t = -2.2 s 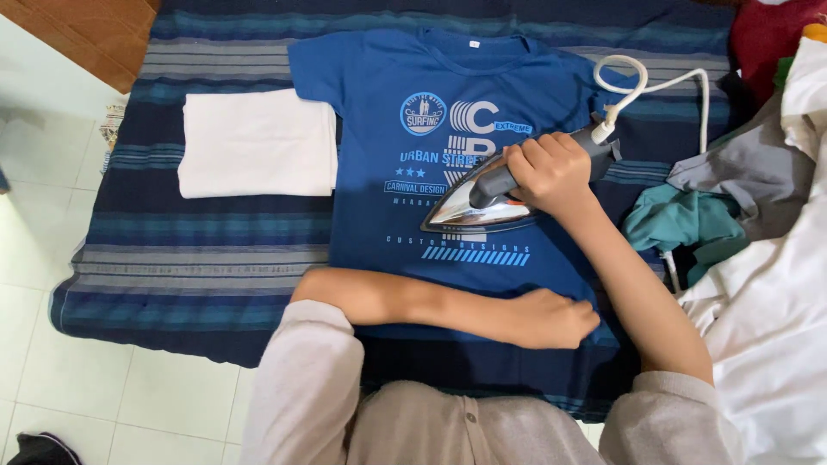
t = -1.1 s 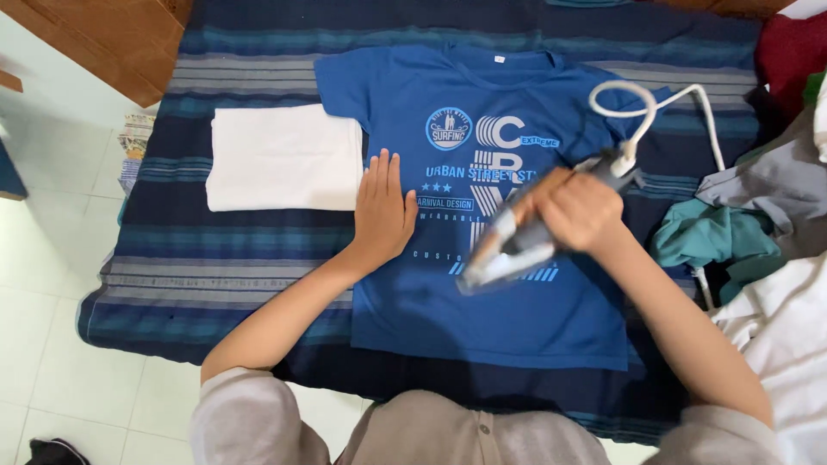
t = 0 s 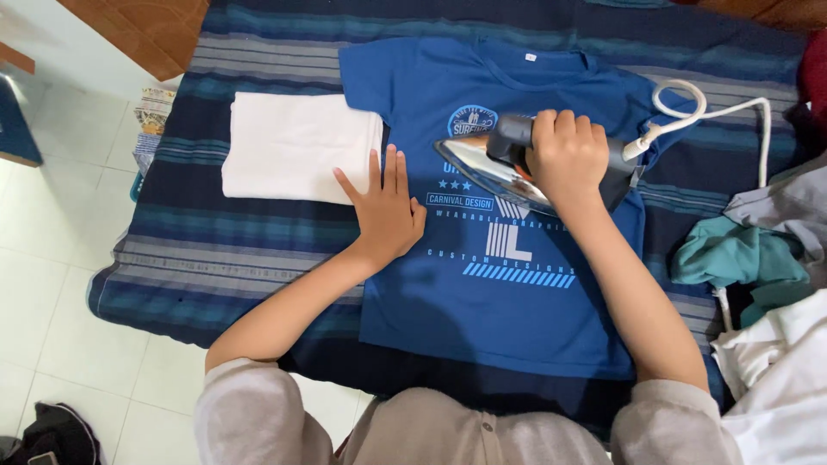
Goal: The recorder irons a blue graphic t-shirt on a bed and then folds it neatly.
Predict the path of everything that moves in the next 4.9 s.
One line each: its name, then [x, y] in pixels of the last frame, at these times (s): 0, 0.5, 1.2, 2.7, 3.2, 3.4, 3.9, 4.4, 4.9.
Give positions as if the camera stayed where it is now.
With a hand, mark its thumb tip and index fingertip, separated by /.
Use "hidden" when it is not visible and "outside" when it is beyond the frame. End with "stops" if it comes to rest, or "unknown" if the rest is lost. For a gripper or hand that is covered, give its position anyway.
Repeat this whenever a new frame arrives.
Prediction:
grey corded clothes iron: [532, 164] [525, 143] [504, 115] [525, 142] [584, 122] [592, 105] [607, 109] [553, 206] [542, 221]
right hand: [545, 130]/[552, 128] [537, 95]/[540, 100] [523, 62]/[524, 64] [523, 109]/[530, 102] [594, 82]/[603, 82] [606, 63]/[612, 64] [611, 71]/[624, 81] [539, 200]/[553, 192] [537, 206]/[543, 200]

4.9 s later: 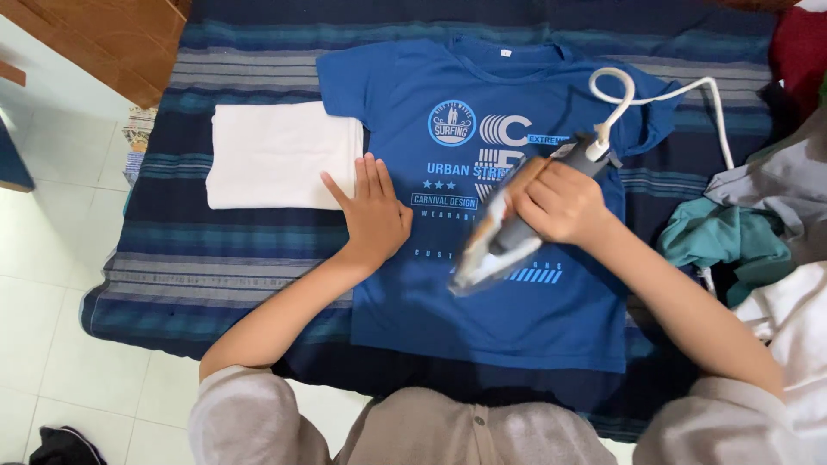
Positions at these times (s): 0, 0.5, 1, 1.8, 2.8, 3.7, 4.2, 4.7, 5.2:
grey corded clothes iron: [527, 217] [482, 265] [562, 209] [526, 156] [525, 100] [547, 127] [713, 148] [727, 150] [754, 157]
left hand: [398, 203]/[376, 161] [392, 191]/[379, 161] [395, 193]/[379, 161] [395, 194]/[378, 159] [392, 193]/[374, 158] [390, 193]/[374, 159] [444, 206]/[435, 169] [599, 190]/[605, 158] [607, 161]/[615, 138]
right hand: [521, 203]/[526, 196] [468, 264]/[467, 256] [558, 206]/[566, 191] [532, 123]/[541, 121] [538, 45]/[547, 28] [578, 92]/[590, 76] [758, 140]/[779, 133] [783, 136]/[803, 132] outside

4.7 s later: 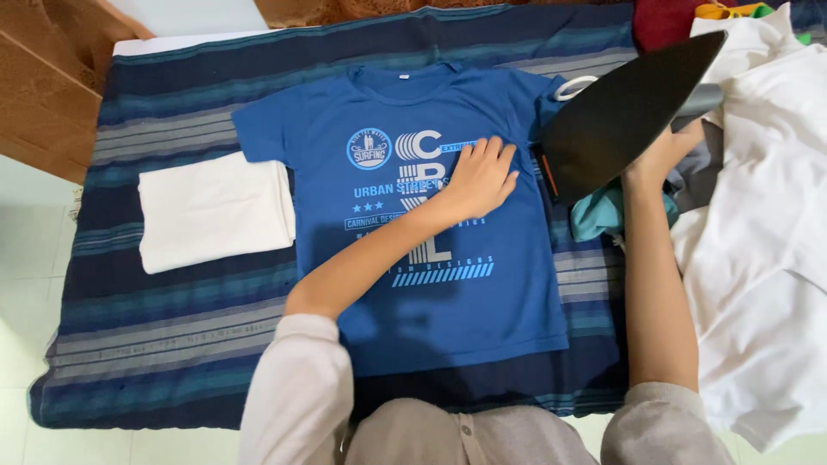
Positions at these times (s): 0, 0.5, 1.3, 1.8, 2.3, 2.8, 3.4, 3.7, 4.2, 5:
blue graphic t-shirt: [420, 213] [420, 211] [420, 213] [400, 220] [389, 220] [392, 218] [393, 208] [391, 213] [390, 213] [428, 216]
left hand: [516, 177]/[513, 147] [520, 149]/[520, 128] [517, 96]/[508, 98] [432, 86]/[435, 90] [388, 108]/[385, 76] [445, 103]/[430, 74] [461, 51]/[448, 17] [433, 113]/[431, 77] [439, 256]/[457, 210] [495, 270]/[504, 221]
right hand: [657, 97]/[673, 91] [682, 119]/[732, 66] [505, 222]/[510, 230] [476, 253]/[471, 221] [475, 315]/[453, 267] [450, 277]/[476, 263] [480, 257]/[487, 263] [481, 254]/[495, 235] [463, 238]/[471, 209] [520, 274]/[522, 248]

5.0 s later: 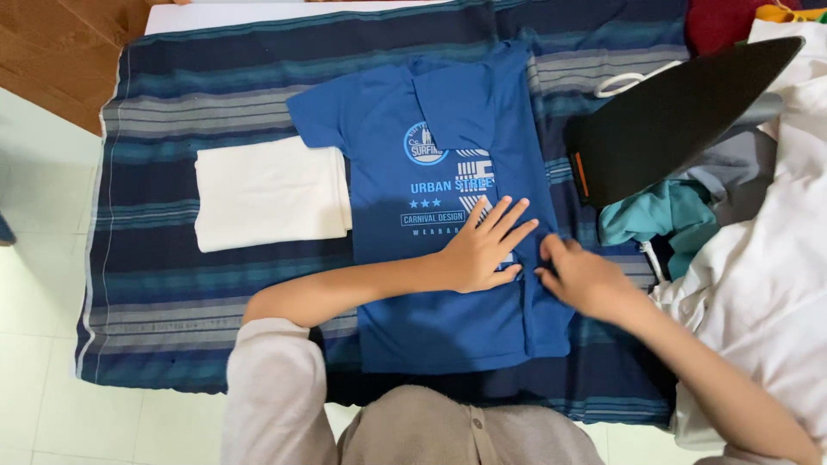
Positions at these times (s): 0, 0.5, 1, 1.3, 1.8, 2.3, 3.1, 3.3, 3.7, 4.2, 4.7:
blue graphic t-shirt: [450, 211] [441, 210] [446, 214] [443, 216] [465, 211] [468, 212] [461, 210] [458, 210] [437, 196] [436, 192] [443, 187]
left hand: [516, 272]/[532, 222] [470, 241]/[479, 198] [334, 110]/[281, 91] [329, 85]/[314, 67] [464, 90]/[452, 53] [413, 86]/[389, 84] [391, 137]/[342, 114] [372, 131]/[331, 103] [347, 104]/[313, 74] [389, 154]/[364, 158] [388, 203]/[382, 203]
right hand: [541, 277]/[546, 251] [520, 271]/[520, 258] [406, 298]/[378, 279] [372, 314]/[349, 304] [433, 319]/[425, 311] [432, 339]/[390, 329] [429, 263]/[417, 212] [418, 264]/[407, 213] [387, 238]/[381, 190] [482, 184]/[492, 160] [505, 182]/[518, 176]

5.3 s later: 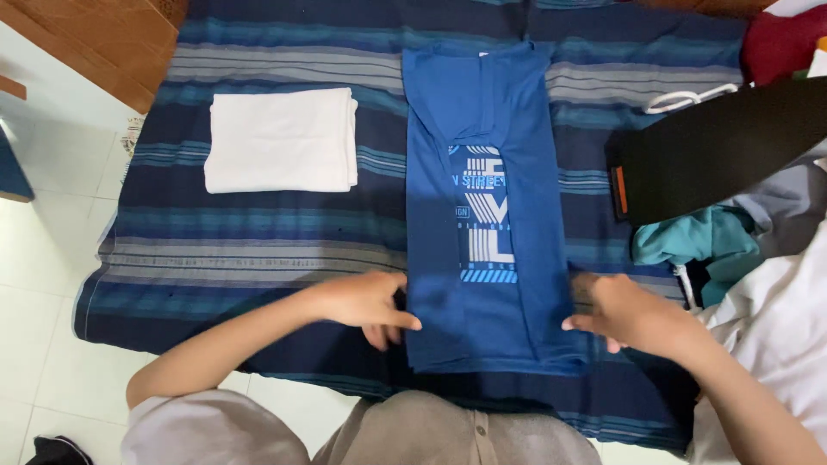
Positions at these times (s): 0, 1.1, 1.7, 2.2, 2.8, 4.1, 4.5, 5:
blue graphic t-shirt: [486, 211] [490, 216] [493, 217] [493, 215] [496, 212] [497, 169] stops
left hand: [420, 317]/[422, 301] [466, 64]/[435, 26] [436, 114]/[431, 88] [458, 129]/[452, 86] [411, 258]/[441, 239] [429, 226]/[425, 198] [425, 229]/[420, 202] [427, 248]/[428, 215]
right hand: [559, 325]/[587, 312] [557, 98]/[604, 63] [516, 90]/[529, 89] [509, 129]/[523, 105] [551, 249]/[537, 214] [552, 231]/[562, 249] [557, 233]/[567, 226] [560, 271]/[554, 242]

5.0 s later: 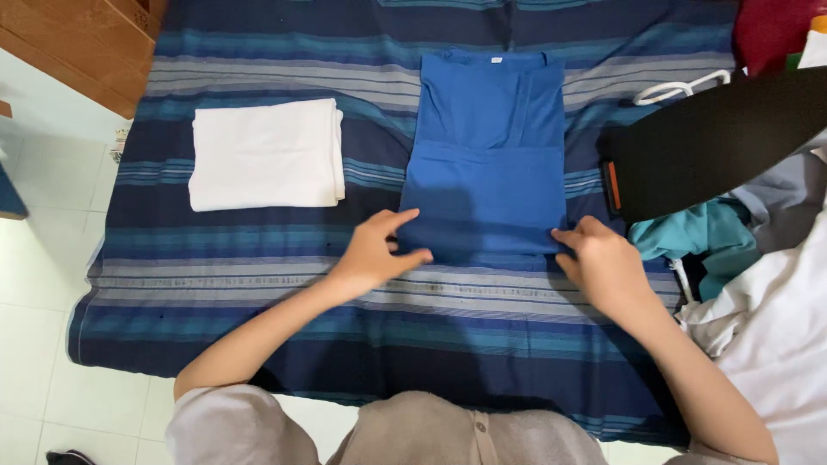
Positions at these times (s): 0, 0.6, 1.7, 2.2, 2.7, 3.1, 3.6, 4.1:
blue graphic t-shirt: [488, 161] [491, 232] [493, 185] [493, 181] [496, 168] [394, 118] [277, 137] [266, 136]
left hand: [423, 246]/[424, 212] [394, 313]/[417, 295] [483, 194]/[489, 146] [448, 156]/[409, 122] [451, 137]/[428, 137] [321, 73]/[262, 39] [219, 105]/[161, 86] [269, 117]/[242, 87]
right hand: [561, 262]/[555, 233] [591, 329]/[579, 307] [491, 199]/[502, 156] [532, 157]/[580, 136] [550, 148]/[570, 137] [465, 95]/[485, 78] [331, 109]/[344, 92] [284, 167]/[286, 119]

